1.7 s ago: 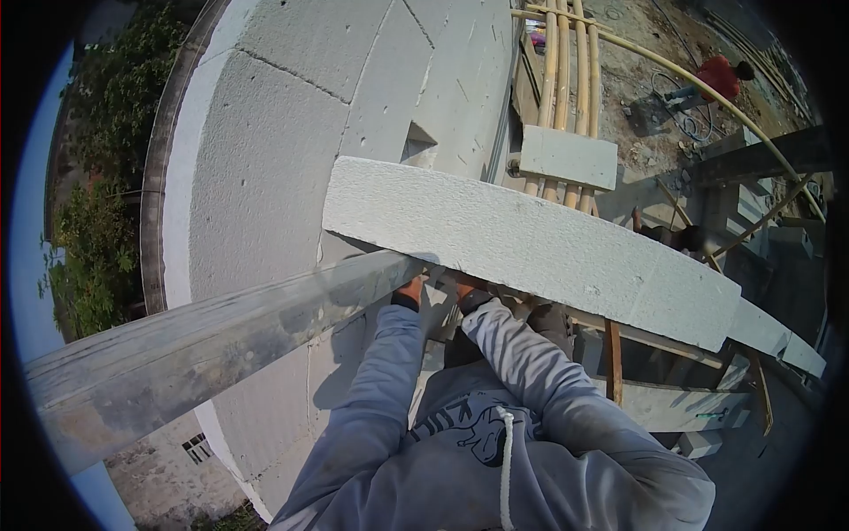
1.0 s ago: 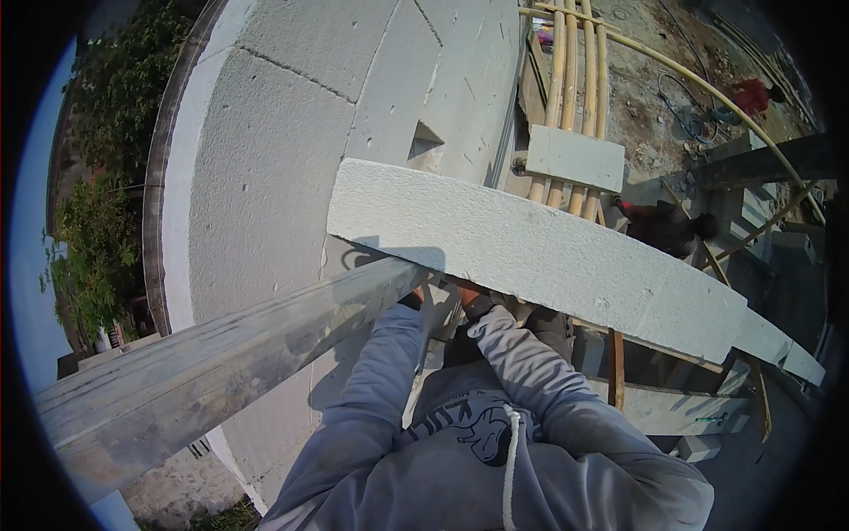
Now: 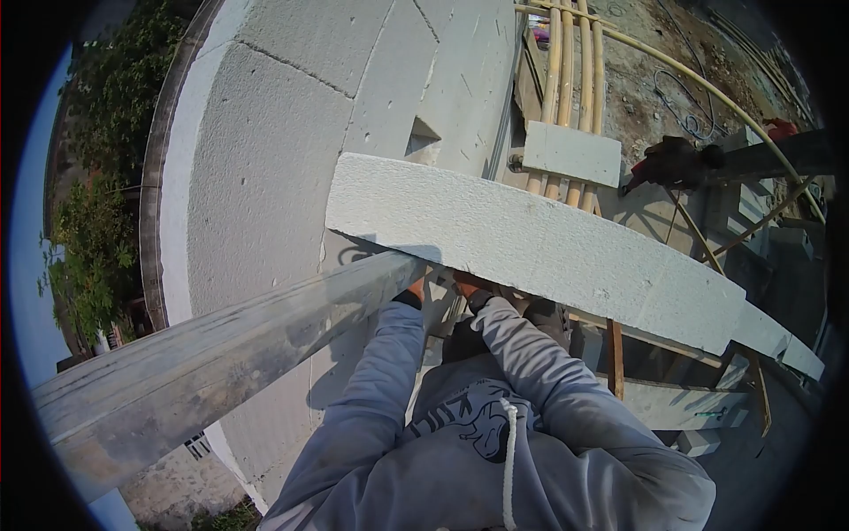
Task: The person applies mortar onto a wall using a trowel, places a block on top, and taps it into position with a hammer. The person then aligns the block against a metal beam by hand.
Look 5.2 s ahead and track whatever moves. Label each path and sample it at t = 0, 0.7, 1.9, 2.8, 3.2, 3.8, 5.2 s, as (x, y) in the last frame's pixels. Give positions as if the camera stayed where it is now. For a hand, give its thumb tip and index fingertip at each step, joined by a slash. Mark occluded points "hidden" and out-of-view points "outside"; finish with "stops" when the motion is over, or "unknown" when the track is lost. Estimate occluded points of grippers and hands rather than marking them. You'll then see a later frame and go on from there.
left hand: (427, 266)/(416, 264) (435, 279)/(422, 274) (416, 259)/(407, 251) (402, 240)/(406, 228) (378, 248)/(386, 252) (364, 248)/(372, 259) (398, 302)/(378, 286)
right hand: (455, 263)/(463, 251) (453, 264)/(461, 249) (429, 304)/(439, 292) (412, 328)/(433, 324) (422, 356)/(438, 347) (440, 364)/(454, 357) (455, 202)/(462, 192)

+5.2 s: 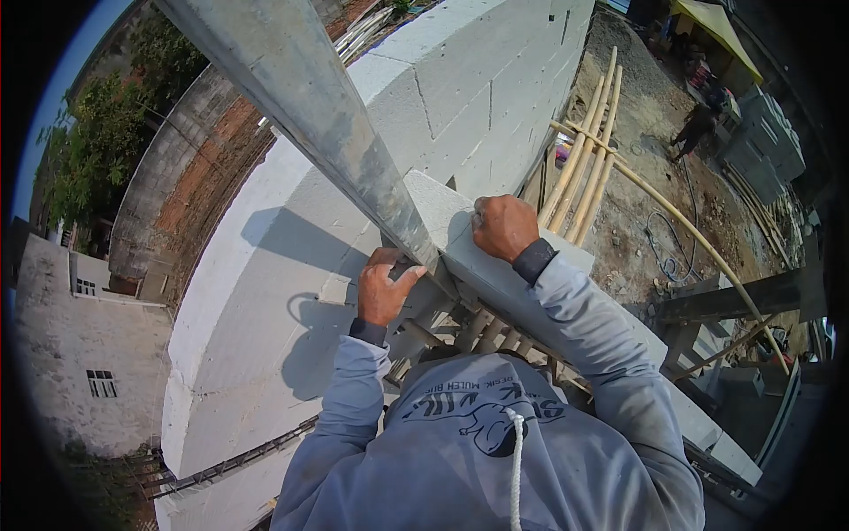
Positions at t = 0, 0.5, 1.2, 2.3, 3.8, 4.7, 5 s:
small dark nail: hidden hidden (374, 255) (380, 266) (382, 268) (398, 266) (400, 267)
left hand: (421, 271)/(408, 259) (405, 261)/(403, 256) (388, 246)/(391, 246) (399, 259)/(393, 264) (397, 257)/(401, 252) (426, 266)/(409, 257) (426, 266)/(409, 259)
right hand: (482, 220)/(487, 217) (424, 213)/(420, 203) (408, 217)/(407, 206) (388, 231)/(386, 225) (449, 241)/(448, 229) (451, 253)/(450, 231) (437, 261)/(439, 249)

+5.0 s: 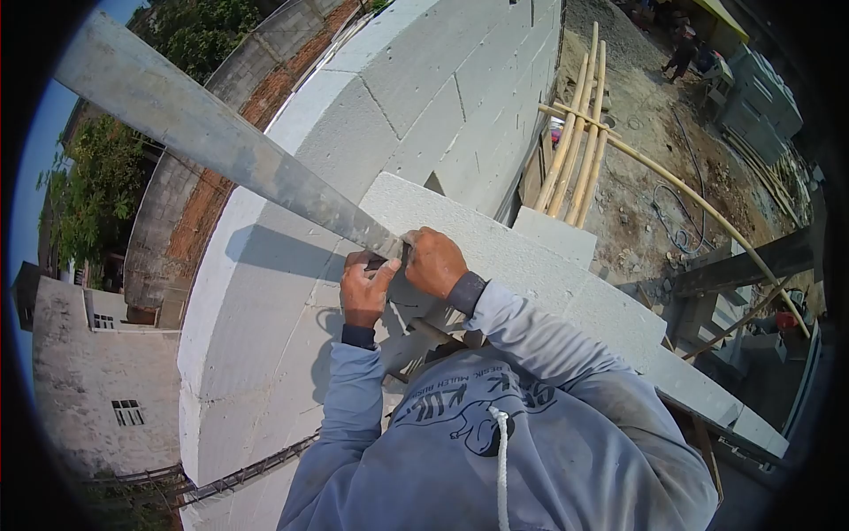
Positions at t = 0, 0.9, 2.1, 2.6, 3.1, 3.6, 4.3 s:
small sledgehammer with wooden handle: hidden hidden (506, 448) (506, 448) (507, 449) (502, 462) (579, 443)
small dark nail: (373, 267) hidden hidden (500, 402) (510, 381) (551, 422) hidden
left hand: (396, 263)/(382, 258) (413, 308)/(408, 313) (615, 339)/(634, 309) (505, 408)/(508, 401) (514, 386)/(516, 380) (558, 430)/(566, 420) (543, 269)/(541, 239)
right hand: (408, 257)/(410, 245) (516, 314)/(515, 288) (492, 467)/(490, 466) (496, 446)/(492, 447) (497, 447)/(495, 450) (493, 466)/(488, 467) (567, 444)/(563, 448)

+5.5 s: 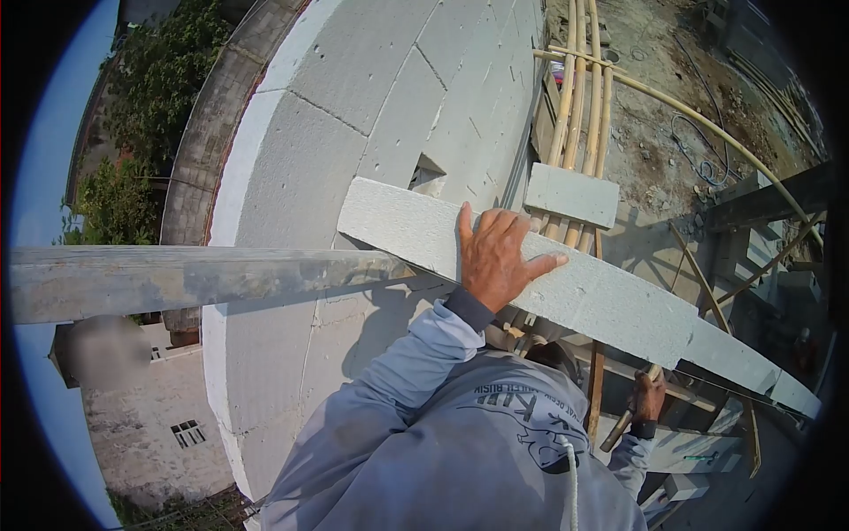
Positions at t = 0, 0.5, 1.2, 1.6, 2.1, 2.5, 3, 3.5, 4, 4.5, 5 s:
small sledgehammer with wooden handle: (642, 392) (666, 379) (679, 418) (722, 408) (610, 331) (628, 336) (599, 323) (567, 299) (589, 331) (665, 428) (655, 362)
left hand: (561, 262)/(529, 230) (559, 263)/(527, 230) (546, 255)/(526, 226) (375, 296)/(373, 292) (346, 239)/(347, 223) (376, 243)/(380, 229) (378, 240)/(381, 225) (377, 241)/(381, 226) (376, 236)/(381, 221) (366, 230)/(368, 213) (360, 221)/(362, 210)
right hand: (642, 371)/(645, 374) (653, 377)/(655, 379) (665, 412)/(668, 414) (705, 407)/(702, 402) (598, 364)/(619, 361) (598, 378)/(620, 375) (576, 361)/(598, 364) (554, 339)/(576, 339) (578, 369)/(598, 362) (669, 421)/(665, 421) (636, 377)/(635, 375)

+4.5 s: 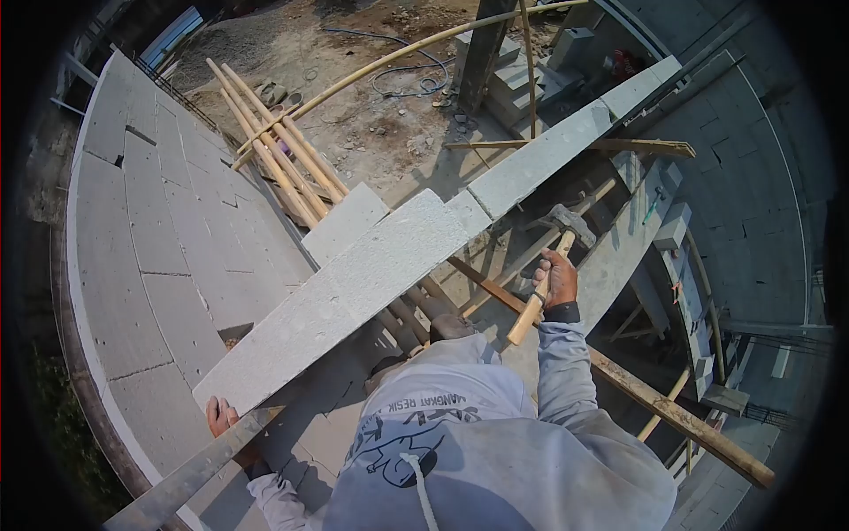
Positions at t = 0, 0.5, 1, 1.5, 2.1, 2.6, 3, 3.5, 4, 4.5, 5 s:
small sledgehammer with wooden handle: (558, 254) (479, 243) (501, 264) (517, 272) (325, 339) (372, 371) (454, 382) (477, 370) (542, 394) (566, 428) (501, 470)
left hand: (229, 414)/(220, 403) (226, 413)/(220, 405) (241, 396)/(230, 385) (230, 412)/(222, 400) (228, 407)/(220, 396) (236, 410)/(226, 398) (230, 410)/(222, 403) (233, 412)/(225, 404) (254, 430)/(237, 426) (464, 408)/(458, 392) (454, 263)/(441, 238)
right hand: (548, 249)/(548, 253) (480, 269)/(480, 269) (493, 282)/(495, 278) (512, 303)/(521, 278) (371, 358)/(366, 344) (396, 393)/(401, 377) (442, 392)/(444, 378) (477, 386)/(487, 383) (537, 401)/(542, 404) (558, 436)/(556, 441) (490, 471)/(490, 474)

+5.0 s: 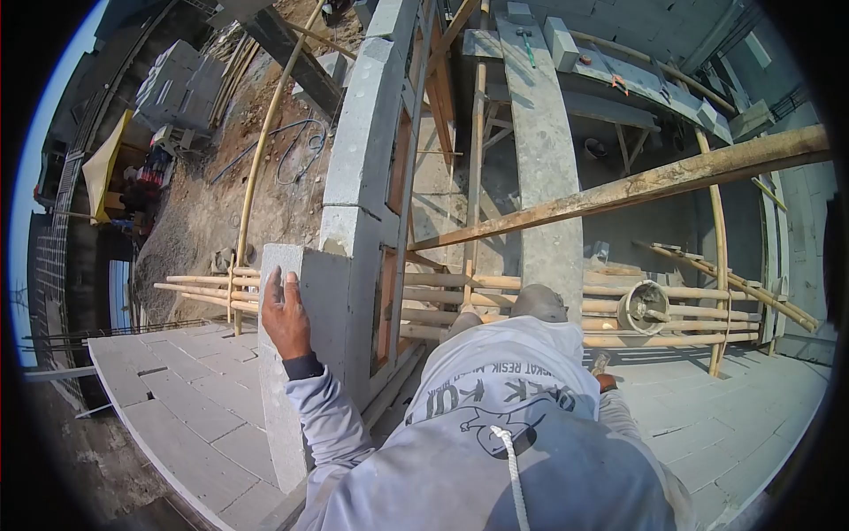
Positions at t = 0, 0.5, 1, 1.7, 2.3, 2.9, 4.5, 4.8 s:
small sledgehammer with wooden handle: (600, 370) (566, 380) (565, 401) (613, 377) (615, 393) (641, 374) (603, 174) (563, 107)
small dark nail: hidden hidden hidden (667, 272) (661, 230) hidden hidden hidden
left hand: (288, 277)/(279, 269) (353, 211)/(342, 191) (501, 265)/(496, 248) (675, 281)/(671, 267) (667, 238)/(661, 227) (651, 229)/(644, 229) (607, 162)/(600, 166) (601, 156)/(595, 161)
right hand: (589, 380)/(593, 381) (555, 387)/(554, 390) (560, 402)/(557, 405) (608, 376)/(606, 383) (608, 395)/(606, 397) (639, 375)/(636, 375) (609, 179)/(611, 180) (563, 113)/(568, 111)

